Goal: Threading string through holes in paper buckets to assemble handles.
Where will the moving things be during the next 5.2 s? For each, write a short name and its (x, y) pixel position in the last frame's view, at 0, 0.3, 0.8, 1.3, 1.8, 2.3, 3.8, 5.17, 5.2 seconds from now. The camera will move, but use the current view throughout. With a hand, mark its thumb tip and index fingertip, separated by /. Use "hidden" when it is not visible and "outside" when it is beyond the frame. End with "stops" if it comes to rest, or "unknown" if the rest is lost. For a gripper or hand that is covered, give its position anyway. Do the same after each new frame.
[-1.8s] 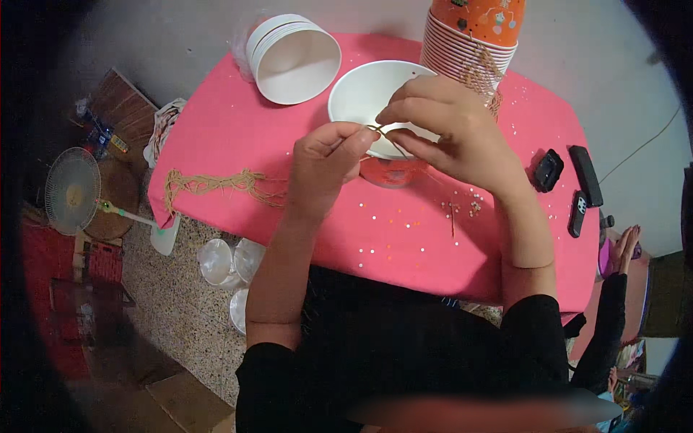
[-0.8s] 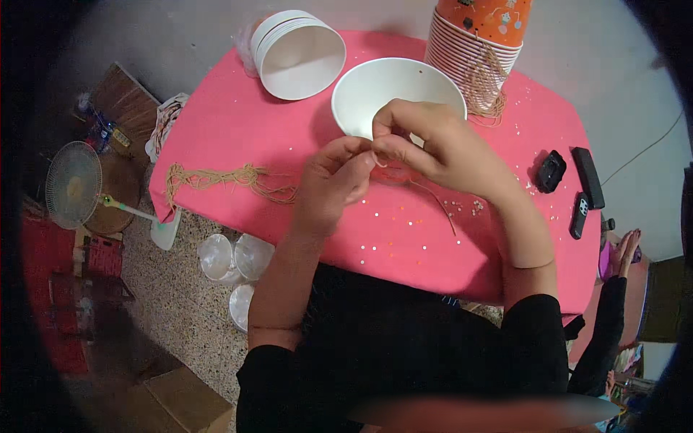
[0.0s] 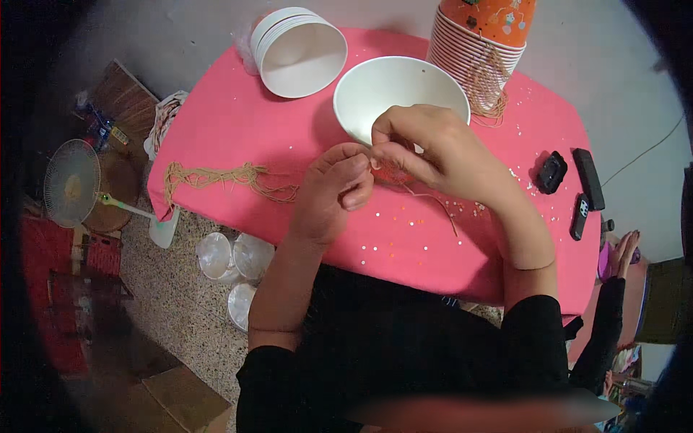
piece of twine: (414, 193) (420, 194) (399, 192) (356, 152) (365, 151) (359, 153) (371, 143) (384, 139) (384, 138)
left hand: (355, 159)/(369, 159) (367, 168)/(373, 161) (349, 157)/(355, 158) (352, 154)/(353, 158) (352, 154)/(354, 156) (357, 158)/(353, 152) (360, 152)/(361, 146) (376, 147)/(372, 139) (376, 147)/(372, 140)
right hand: (378, 154)/(389, 144) (377, 157)/(388, 146) (381, 150)/(383, 135) (377, 155)/(377, 146) (374, 159)/(367, 141) (376, 156)/(377, 150) (384, 150)/(389, 143) (395, 144)/(398, 133) (393, 144)/(397, 134)

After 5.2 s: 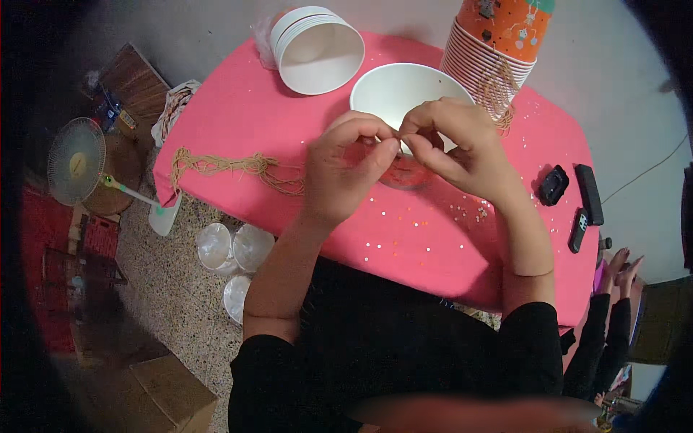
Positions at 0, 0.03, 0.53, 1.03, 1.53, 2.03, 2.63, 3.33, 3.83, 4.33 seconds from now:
orange paper bucket: (407, 115) (407, 115) (407, 115) (407, 115) (407, 115) (407, 115) (403, 122) (411, 128) (411, 128) (407, 122)
piece of twine: (398, 137) (398, 137) (396, 137) (439, 116) (453, 109) (458, 112) (449, 108) (418, 125) (397, 129) (391, 120)
left hand: (390, 145)/(387, 137) (390, 145)/(387, 138) (383, 145)/(380, 135) (375, 147)/(374, 138) (374, 147)/(375, 136) (377, 181)/(381, 160) (350, 128)/(344, 113) (401, 169)/(413, 160) (369, 159)/(370, 156) (400, 159)/(397, 154)
right hand: (408, 143)/(413, 133) (407, 143)/(411, 133) (413, 155)/(418, 139) (484, 108)/(496, 97) (504, 92)/(516, 87) (496, 90)/(506, 87) (523, 129)/(512, 108) (485, 110)/(466, 95) (460, 92)/(453, 76) (422, 152)/(420, 147)

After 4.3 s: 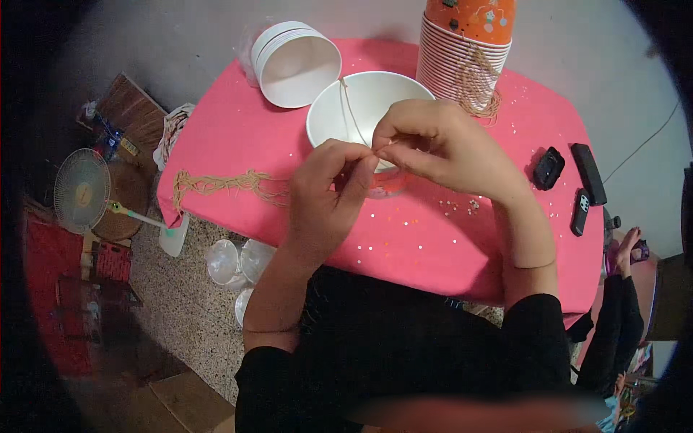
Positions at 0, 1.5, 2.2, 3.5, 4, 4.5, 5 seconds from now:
orange paper bucket: (371, 123) (399, 110) (396, 119) (377, 118) stops
piece of twine: (357, 124) (408, 105) (412, 103) (367, 151) (367, 140) (378, 142) (362, 139)
left hand: (372, 161)/(368, 156) (358, 198)/(367, 179) (354, 175)/(346, 160) (343, 156)/(347, 146) (347, 151)/(352, 149) (372, 156)/(378, 154) (355, 146)/(362, 148)
right hand: (391, 151)/(389, 147) (400, 179)/(407, 168) (390, 179)/(387, 163) (380, 150)/(371, 141) (392, 143)/(388, 139) (387, 127)/(382, 120) (384, 149)/(382, 135)

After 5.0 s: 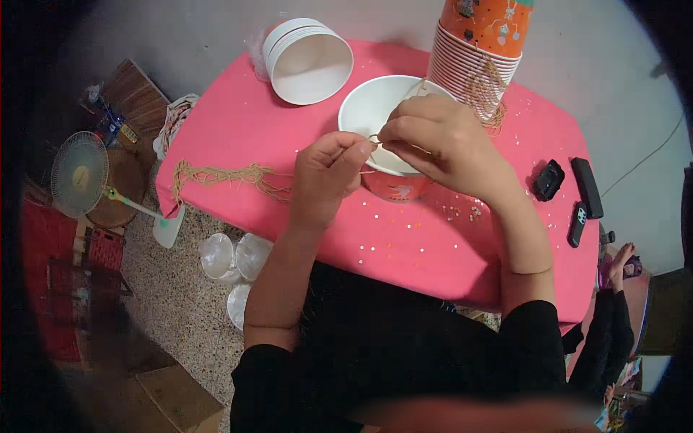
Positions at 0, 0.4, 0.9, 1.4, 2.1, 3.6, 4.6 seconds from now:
piece of twine: (375, 139) (390, 145) (381, 161) (380, 167) (369, 160) (378, 140) (409, 119)
left hand: (366, 145)/(373, 148) (366, 159)/(369, 157) (373, 167)/(374, 162) (370, 165)/(367, 164) (351, 155)/(356, 163) (367, 152)/(365, 135) (358, 164)/(358, 144)
right hand: (396, 149)/(396, 135) (413, 131)/(415, 127) (383, 155)/(390, 149) (379, 157)/(387, 159) (376, 167)/(386, 155) (399, 142)/(397, 133) (468, 83)/(465, 72)

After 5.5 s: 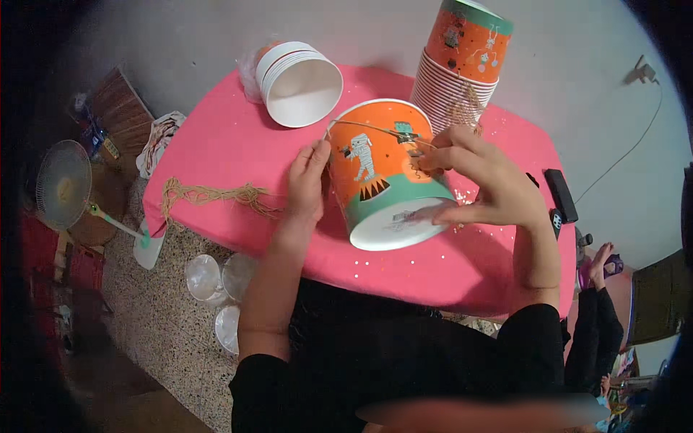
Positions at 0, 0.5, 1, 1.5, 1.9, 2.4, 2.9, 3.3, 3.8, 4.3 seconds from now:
orange paper bucket: (392, 175) (453, 96) (486, 32) (474, 36) (470, 39) (467, 47) (462, 51) (465, 45) (464, 52) (464, 52)
left hand: (323, 145)/(332, 142) (343, 162)/(340, 150) (353, 175)/(351, 162) (355, 177)/(353, 165) (354, 179)/(352, 166) (357, 180)/(358, 173) (357, 181)/(360, 175) (302, 120)/(294, 108) (273, 94)/(267, 94) (275, 101)/(267, 102)
right hand: (439, 219)/(433, 168) (530, 75)/(526, 50) outside outside outside (492, 11)/(508, 15) (490, 18)/(507, 11) (465, 52)/(490, 25) (335, 207)/(328, 181) (337, 211)/(331, 187)

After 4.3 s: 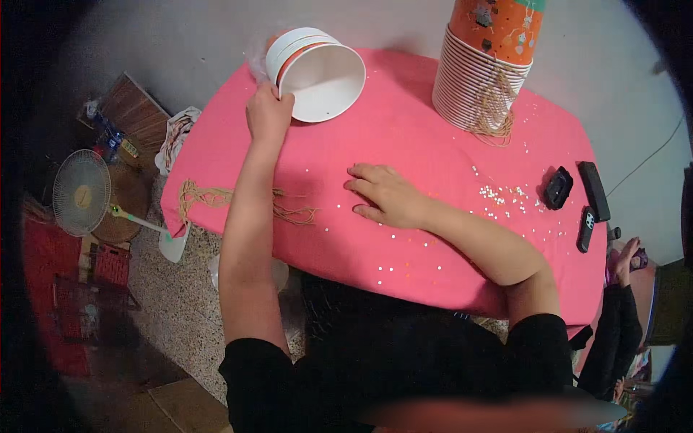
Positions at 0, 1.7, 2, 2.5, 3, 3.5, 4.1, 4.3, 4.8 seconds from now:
orange paper bucket: (322, 82) (377, 155) (378, 156) (409, 153) (409, 151) (398, 162) stops
piece of twine: hidden hidden hidden hidden hidden (313, 217) (315, 242) (401, 217) (473, 179)
left hand: (286, 95)/(278, 97) (333, 123)/(348, 105) (330, 120)/(353, 103) (279, 138)/(279, 133) (288, 200)/(287, 194) (371, 221)/(369, 215) (385, 239)/(385, 235) (384, 235)/(385, 231) (344, 230)/(344, 228)
right hand: (360, 211)/(352, 185) (422, 195)/(414, 191) (417, 203)/(409, 198) (424, 202)/(415, 192) (408, 198)/(397, 172) (403, 214)/(387, 179) (408, 253)/(403, 236) (432, 219)/(433, 201) (646, 127)/(637, 103)

